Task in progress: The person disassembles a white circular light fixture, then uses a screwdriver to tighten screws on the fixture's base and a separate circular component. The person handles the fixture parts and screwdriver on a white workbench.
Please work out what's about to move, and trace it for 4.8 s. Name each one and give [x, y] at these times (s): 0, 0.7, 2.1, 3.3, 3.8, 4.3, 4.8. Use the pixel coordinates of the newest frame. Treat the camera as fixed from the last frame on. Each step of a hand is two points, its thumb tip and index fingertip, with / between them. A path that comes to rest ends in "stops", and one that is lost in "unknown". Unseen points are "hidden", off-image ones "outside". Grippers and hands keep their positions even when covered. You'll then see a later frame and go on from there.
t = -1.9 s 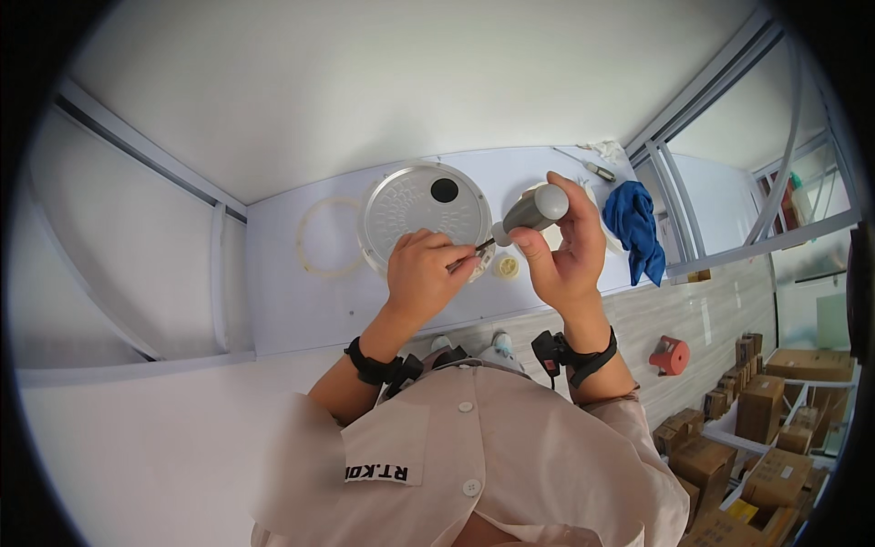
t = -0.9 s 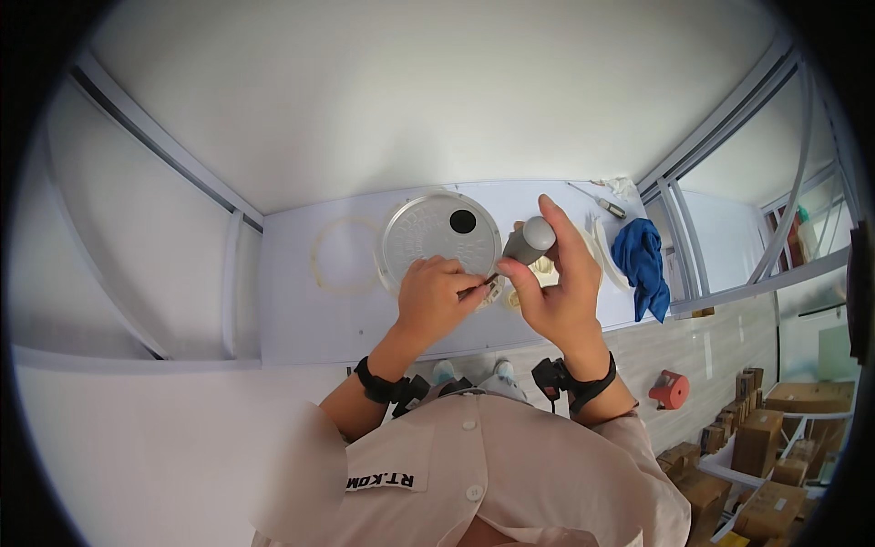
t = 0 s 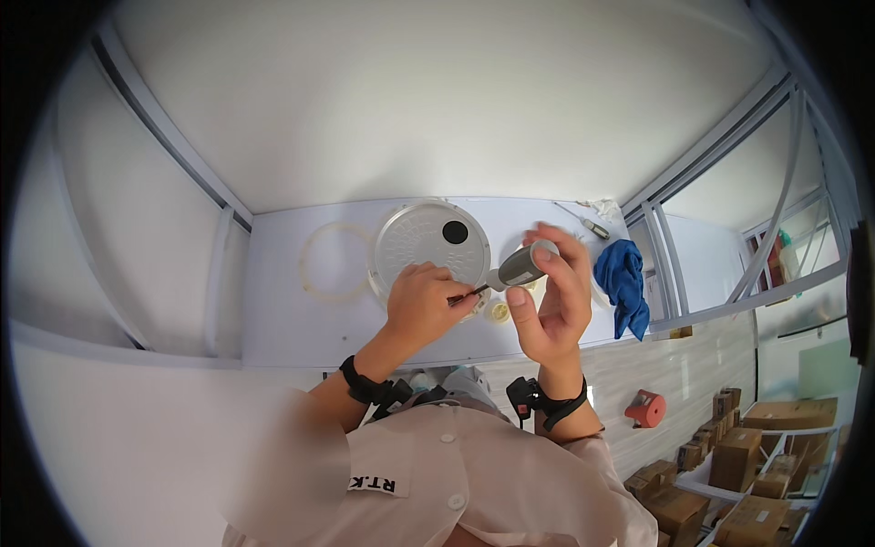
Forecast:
grey electric screwdriver: [524, 265] [521, 258] [517, 255] [516, 255] [511, 253] [506, 252] [535, 239]
left hand: [472, 299]/[468, 295] [472, 299]/[470, 296] [468, 297]/[467, 294] [467, 297]/[465, 292] [466, 296]/[466, 290] [467, 295]/[461, 291] [459, 285]/[458, 280]
right hand: [501, 283]/[529, 251] [513, 270]/[533, 227] [502, 269]/[523, 224] [500, 265]/[525, 220] [492, 273]/[518, 221] [490, 276]/[515, 216] [520, 256]/[559, 204]

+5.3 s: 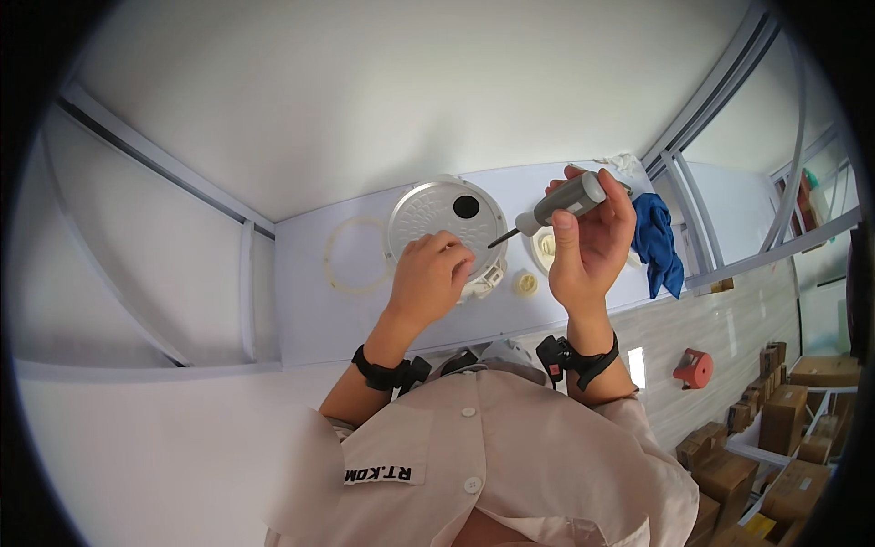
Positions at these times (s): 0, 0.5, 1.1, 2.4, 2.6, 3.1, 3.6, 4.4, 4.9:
grey electric screwdriver: [561, 204] [548, 216] [520, 248] [507, 252] [504, 257] [498, 252] [497, 264] [502, 260] [494, 256]
left hand: [466, 264]/[466, 261] [439, 293]/[437, 278] [472, 296]/[458, 289] [482, 290]/[470, 283] stops
right hand: [552, 213]/[596, 169] [538, 229]/[583, 179] [507, 264]/[545, 213] [492, 279]/[510, 230] [476, 275]/[509, 231] [486, 270]/[489, 230] [482, 287]/[490, 250] [500, 269]/[501, 237] [498, 267]/[488, 224]

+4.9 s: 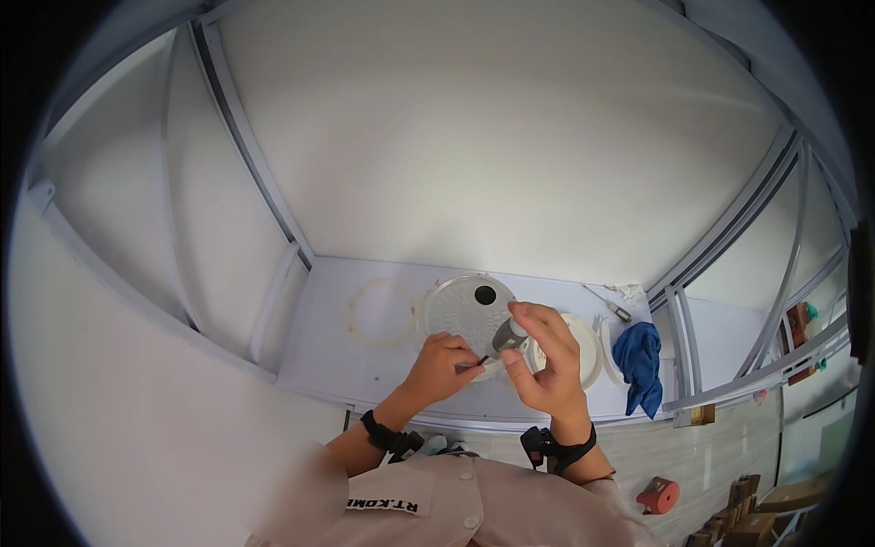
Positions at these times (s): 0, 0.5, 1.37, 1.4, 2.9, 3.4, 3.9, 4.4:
right hand: [508, 345]/[512, 310] [512, 342]/[511, 315] [506, 351]/[510, 317] [505, 351]/[509, 317] [501, 348]/[509, 309] [486, 348]/[506, 309] [486, 348]/[503, 309] [485, 342]/[494, 302]

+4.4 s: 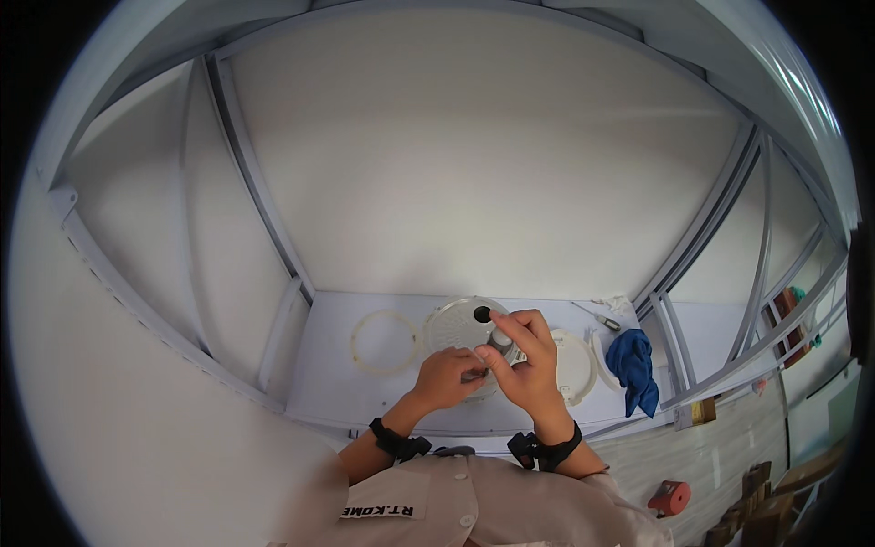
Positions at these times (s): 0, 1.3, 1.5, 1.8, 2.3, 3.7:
grey electric screwdriver: [498, 343] [532, 334] [542, 330] [544, 331] [541, 328] [491, 347]
left hand: [481, 379]/[477, 372] [482, 377]/[476, 373] [481, 376]/[479, 372] [476, 379]/[479, 371] [455, 379]/[449, 365] [462, 385]/[458, 375]
right hand: [489, 346]/[494, 309] [521, 344]/[547, 296] [531, 340]/[554, 300] [534, 341]/[554, 303] [529, 342]/[557, 301] [472, 365]/[486, 328]

